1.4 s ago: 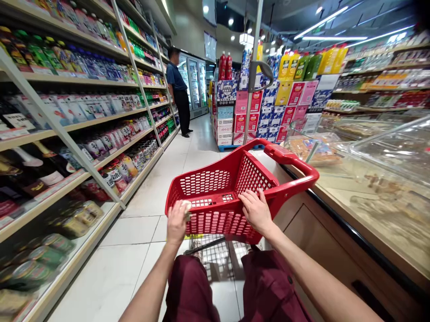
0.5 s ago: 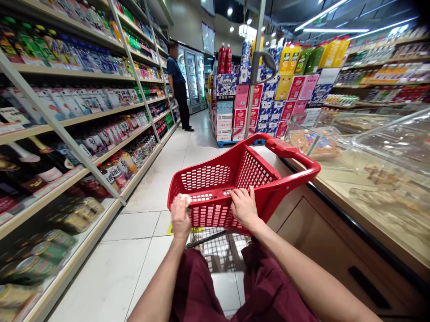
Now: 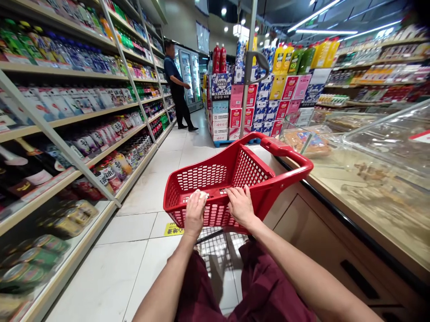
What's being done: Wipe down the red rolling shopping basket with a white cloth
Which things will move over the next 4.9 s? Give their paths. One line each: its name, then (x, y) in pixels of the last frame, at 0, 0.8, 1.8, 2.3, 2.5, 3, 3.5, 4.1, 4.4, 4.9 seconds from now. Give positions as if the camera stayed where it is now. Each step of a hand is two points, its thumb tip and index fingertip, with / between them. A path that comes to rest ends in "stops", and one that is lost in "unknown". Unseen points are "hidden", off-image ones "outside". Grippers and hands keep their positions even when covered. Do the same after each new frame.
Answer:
white cloth: (202, 195) (215, 192) (187, 197) (197, 194) (214, 193) (195, 195) (218, 193) (206, 198) (221, 194) (263, 176)
left hand: (193, 209)/(199, 197) (206, 206)/(212, 194) (196, 206)/(199, 193) (200, 206)/(201, 191) (208, 205)/(213, 193) (202, 204)/(205, 191) (211, 205)/(215, 193) (212, 211)/(204, 194) (207, 212)/(200, 196) (217, 211)/(216, 194)
right hand: (231, 200)/(226, 190) (236, 199)/(231, 188) (236, 201)/(230, 186) (237, 199)/(232, 186) (238, 200)/(231, 186) (238, 200)/(231, 186) (238, 200)/(231, 186) (206, 205)/(203, 194) (225, 195)/(222, 192) (265, 181)/(260, 175)

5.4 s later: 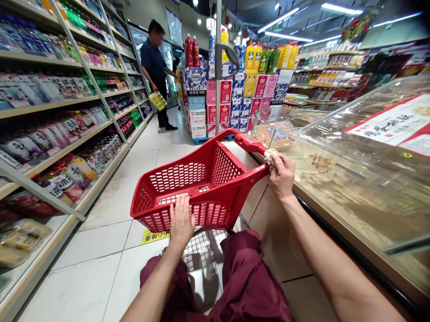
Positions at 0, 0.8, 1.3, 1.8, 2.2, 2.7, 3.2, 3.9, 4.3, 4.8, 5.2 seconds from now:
white cloth: (270, 157) (249, 177) (226, 200) (204, 206) (180, 223) (138, 219) (164, 230) (186, 223) (198, 218) (212, 201) (222, 194)
left hand: (190, 214)/(189, 196) (191, 214)/(189, 196) (189, 225)/(188, 206) (183, 237)/(181, 220) (189, 230)/(191, 227) (147, 250)/(151, 249) (151, 240)/(145, 221) (174, 238)/(174, 216) (185, 232)/(186, 211) (196, 226)/(199, 207) (195, 216)/(197, 196)
right hand: (266, 170)/(264, 159) (250, 194)/(245, 188) (230, 203)/(223, 199) (207, 217)/(199, 214) (187, 227)/(179, 219) (142, 238)/(134, 236) (162, 236)/(154, 233) (189, 225)/(180, 222) (200, 221)/(192, 216) (219, 215)/(211, 209) (229, 206)/(221, 200)

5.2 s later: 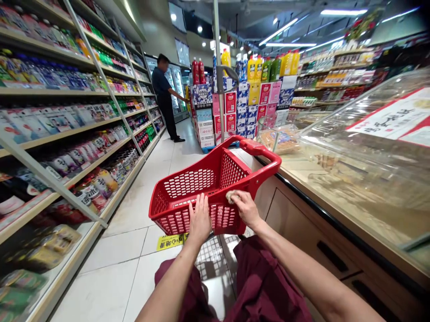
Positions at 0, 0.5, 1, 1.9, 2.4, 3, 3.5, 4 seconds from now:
white cloth: (230, 196) (247, 188) (273, 166) (238, 187) (249, 178) (216, 196) (233, 186) (218, 194)
left hand: (206, 217)/(207, 198) (207, 218)/(206, 198) (209, 223)/(207, 202) (209, 225)/(207, 204) (208, 225)/(207, 205) (199, 228)/(196, 207) (194, 230)/(189, 210) (188, 232)/(182, 213)
right hand: (237, 207)/(229, 202) (261, 188)/(252, 182) (270, 176)/(262, 167) (255, 186)/(245, 178) (247, 188)/(238, 179) (230, 196)/(220, 189) (233, 196)/(224, 187) (224, 200)/(216, 191)

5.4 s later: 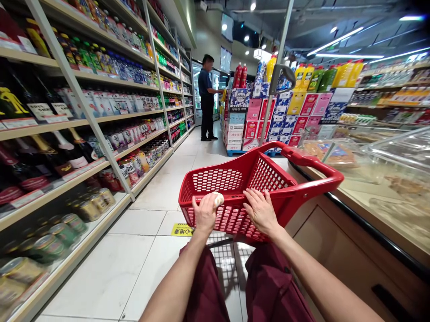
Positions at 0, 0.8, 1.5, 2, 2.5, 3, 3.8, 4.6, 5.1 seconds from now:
white cloth: (218, 199) (206, 199) (206, 198) (210, 196) (237, 196) (224, 195) (232, 190) (317, 178) (292, 205)
left hand: (209, 206)/(210, 195) (199, 208)/(203, 198) (201, 208)/(206, 196) (209, 204)/(212, 191) (226, 202)/(230, 191) (221, 200)/(224, 188) (222, 210)/(218, 193) stops
right hand: (245, 203)/(243, 193) (244, 201)/(242, 193) (246, 201)/(244, 192) (263, 193)/(260, 185) (264, 194)/(260, 185) (264, 195)/(260, 186) (237, 194)/(233, 189) (321, 189)/(313, 182) (298, 208)/(291, 206)

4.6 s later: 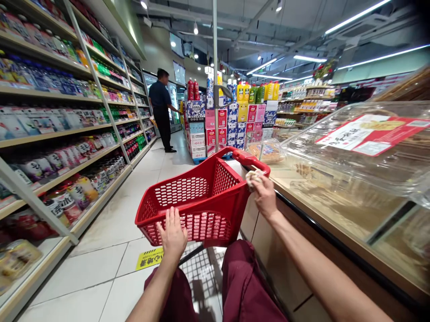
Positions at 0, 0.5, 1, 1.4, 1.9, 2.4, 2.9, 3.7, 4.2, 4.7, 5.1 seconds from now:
white cloth: (253, 178) (242, 205) (239, 203) (224, 209) (182, 229) (173, 244) (137, 252) (160, 238) (171, 211) (191, 235) (197, 229)
left hand: (181, 227)/(177, 209) (181, 226)/(177, 208) (184, 230)/(179, 211) (185, 239)/(183, 219) (184, 237)/(184, 223) (177, 267)/(180, 260) (135, 266)/(137, 257) (154, 261)/(160, 250) (166, 254)/(172, 243) (176, 251)/(183, 236) (187, 246)/(192, 230)
right hand: (256, 187)/(251, 182) (245, 207)/(241, 206) (239, 210)/(235, 207) (225, 214)/(218, 212) (192, 234)/(182, 233) (179, 257)/(171, 241) (134, 255)/(131, 255) (165, 246)/(157, 244) (176, 235)/(168, 232) (191, 239)/(183, 236) (199, 233)/(191, 230)

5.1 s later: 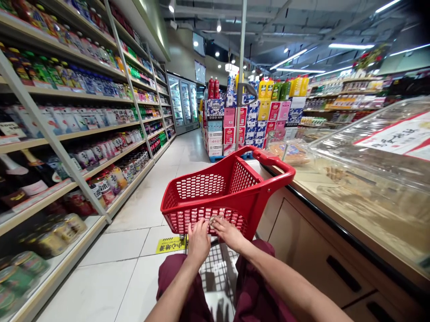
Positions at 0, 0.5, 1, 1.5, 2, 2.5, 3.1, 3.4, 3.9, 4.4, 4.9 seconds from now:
white cloth: (214, 221) (231, 202) (242, 210) (264, 203) (262, 183) (227, 209) (193, 205) (169, 209) (169, 218) (196, 222) (213, 200)
left hand: (204, 235)/(210, 221) (215, 232)/(220, 218) (228, 228)/(234, 215) (234, 222)/(241, 210) (227, 224)/(234, 211) (209, 226)/(216, 212) (182, 235)/(186, 218) (168, 239)/(170, 222) (156, 244)/(158, 227) (176, 235)/(179, 217) (200, 228)/(204, 211)
right hand: (215, 225)/(208, 221) (234, 221)/(226, 215) (246, 218)/(238, 212) (273, 208)/(263, 201) (265, 208)/(255, 199) (231, 218)/(223, 212) (199, 225)/(191, 220) (176, 228)/(168, 222) (173, 234)/(167, 230) (198, 228)/(190, 224) (217, 220)/(210, 215)

